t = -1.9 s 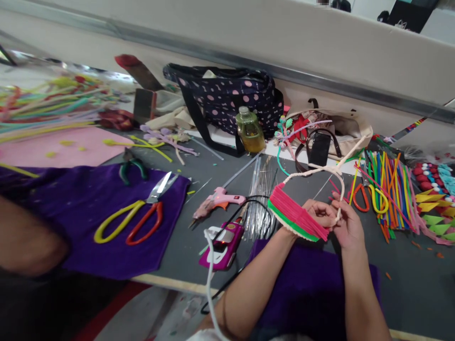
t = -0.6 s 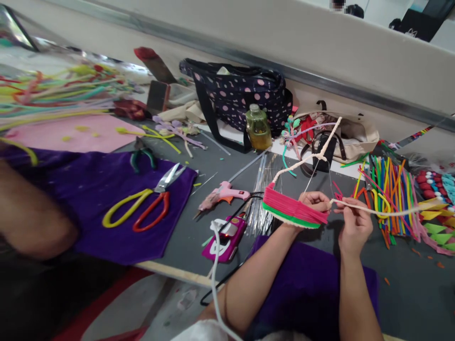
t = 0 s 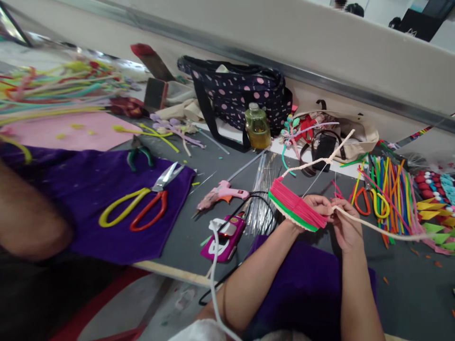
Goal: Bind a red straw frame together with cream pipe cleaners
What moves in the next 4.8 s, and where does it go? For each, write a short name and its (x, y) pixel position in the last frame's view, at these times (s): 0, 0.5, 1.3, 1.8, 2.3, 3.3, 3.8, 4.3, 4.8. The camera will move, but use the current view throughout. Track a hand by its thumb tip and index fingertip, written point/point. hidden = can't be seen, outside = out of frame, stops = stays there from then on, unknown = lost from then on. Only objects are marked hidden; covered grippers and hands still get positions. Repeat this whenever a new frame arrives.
cream pipe cleaner: (377, 230) (336, 167) (323, 172) (321, 175) (334, 181) (361, 194) (363, 193) (359, 190) (372, 191)
left hand: (336, 211)/(331, 211) (336, 207)/(332, 208) (340, 221)/(334, 221) (340, 230)/(336, 227) (340, 229)/(336, 228) (333, 206)/(330, 208) (337, 206)/(335, 207) (335, 202)/(331, 205) (335, 204)/(330, 206)
right hand: (334, 207)/(333, 205) (337, 202)/(334, 203) (337, 204)/(329, 203) (337, 210)/(324, 210) unknown

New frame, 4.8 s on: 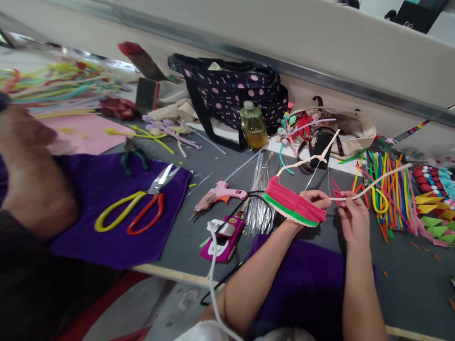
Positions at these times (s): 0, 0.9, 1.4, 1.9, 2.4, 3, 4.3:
red and green craft frame: (294, 203) (296, 203) (299, 207) (301, 209) (303, 210) (307, 214) (291, 205)
cream pipe cleaner: (370, 187) (352, 188) (325, 181) (324, 181) (334, 186) (338, 194) (368, 207)
left hand: (334, 201)/(329, 203) (331, 204)/(329, 207) (335, 212)/(334, 215) (339, 220)/(336, 221) (342, 225)/(339, 224) (343, 243)/(341, 240) (328, 196)/(326, 198)
right hand: (348, 198)/(348, 195) (333, 203)/(331, 202) (331, 205)/(328, 200) (337, 207)/(332, 204) (335, 204)/(335, 198) (342, 214)/(336, 218) (346, 204)/(344, 205)

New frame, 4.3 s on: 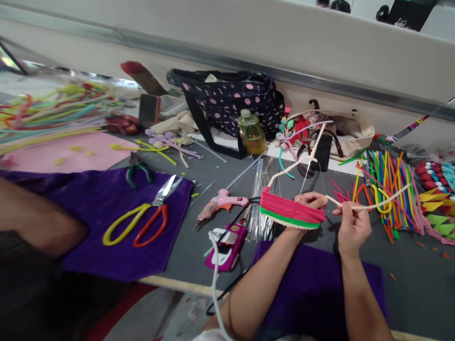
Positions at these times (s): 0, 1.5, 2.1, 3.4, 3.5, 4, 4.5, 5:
red and green craft frame: (291, 209) (307, 216) (299, 213) (303, 215) (300, 214) (291, 210) (291, 205) (301, 210)
cream pipe cleaner: (370, 207) (341, 205) (342, 210) (353, 196) (354, 196) (363, 197) (371, 214) (354, 196)
left hand: (329, 199)/(327, 201) (341, 225)/(340, 224) (340, 227)/(339, 223) (342, 231)/(339, 230) (342, 229)/(339, 228) (330, 204)/(329, 206) (327, 197)/(325, 198) (336, 209)/(335, 210)
right hand: (346, 206)/(345, 207) (342, 202)/(345, 192) (350, 199)/(353, 200) (337, 201)/(334, 205) (336, 201)/(334, 205) (345, 199)/(347, 206) (354, 208)/(350, 211) (350, 209)/(350, 211)

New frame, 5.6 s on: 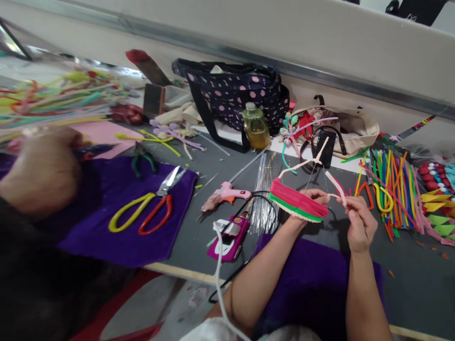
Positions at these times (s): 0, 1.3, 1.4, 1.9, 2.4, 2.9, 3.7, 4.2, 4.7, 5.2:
red and green craft frame: (298, 201) (307, 208) (304, 206) (297, 204) (302, 207) (299, 205) (304, 207) (304, 202) (306, 195) (323, 180)
cream pipe cleaner: (340, 191) (341, 217) (345, 216) (345, 200) (358, 201) (348, 194) (379, 201) (379, 221) (370, 222) (365, 218)
left hand: (332, 197)/(329, 199) (343, 220)/(342, 221) (344, 219)/(341, 219) (337, 214)/(336, 214) (337, 223)/(336, 220) (339, 212)/(337, 212) (343, 213)/(339, 213) (341, 211)/(338, 214) (338, 205)/(338, 207) (331, 196)/(330, 194)
right hand: (352, 210)/(341, 202) (344, 200)/(334, 203) (351, 197)/(335, 200) (352, 198)/(350, 198) (373, 198)/(369, 198) (343, 200)/(333, 200) (346, 198)/(344, 200) (339, 204)/(339, 205) (345, 199)/(342, 205) (354, 196)/(350, 198)

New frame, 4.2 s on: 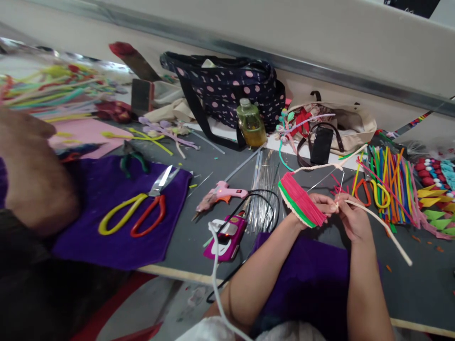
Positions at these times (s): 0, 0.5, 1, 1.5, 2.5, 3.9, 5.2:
red and green craft frame: (301, 200) (304, 193) (320, 178) (319, 174) (320, 177) (311, 170) (302, 172)
cream pipe cleaner: (377, 218) (367, 219) (363, 215) (374, 213) (373, 221) (347, 203) (345, 200)
left hand: (339, 209)/(335, 211) (336, 202)/(335, 204) (329, 193)/(328, 192) (330, 194)/(328, 192) (330, 197)/(328, 195) (319, 187)/(307, 174) (323, 187)/(322, 187)
right hand: (337, 201)/(337, 202) (343, 196)/(340, 202) (352, 193)/(348, 195) (352, 191)/(349, 194) (346, 195)/(345, 195) (331, 189)/(333, 189) (326, 190)/(324, 189)

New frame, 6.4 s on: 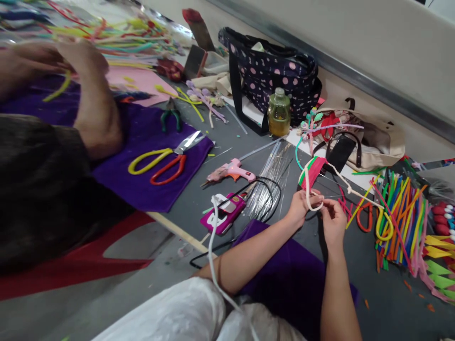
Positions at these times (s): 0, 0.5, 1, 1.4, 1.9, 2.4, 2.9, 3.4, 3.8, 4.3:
red and green craft frame: (313, 173) (319, 164) (351, 159) (346, 165) (346, 173) (351, 173) (353, 169) (348, 173) (345, 172) (344, 176)
cream pipe cleaner: (308, 194) (304, 206) (292, 182) (290, 172) (312, 174) (292, 172) (293, 174) (294, 181) (292, 182) (299, 186)
left hand: (325, 197)/(320, 194) (319, 194)/(314, 191) (322, 173)/(319, 170) (315, 177)/(315, 173) (316, 179)/(316, 178) (319, 176)/(320, 175) (325, 174)/(324, 172) (318, 179)/(320, 177) (316, 181)/(318, 178) (320, 184)/(318, 184)
right hand: (323, 205)/(323, 202) (353, 209)/(361, 200) (341, 205)/(341, 206) (333, 206)/(334, 207) (318, 208)/(321, 211) (320, 211)/(323, 214) (324, 211)/(327, 213) (322, 212)/(326, 213) (323, 212)/(327, 213) (327, 216)/(330, 217)

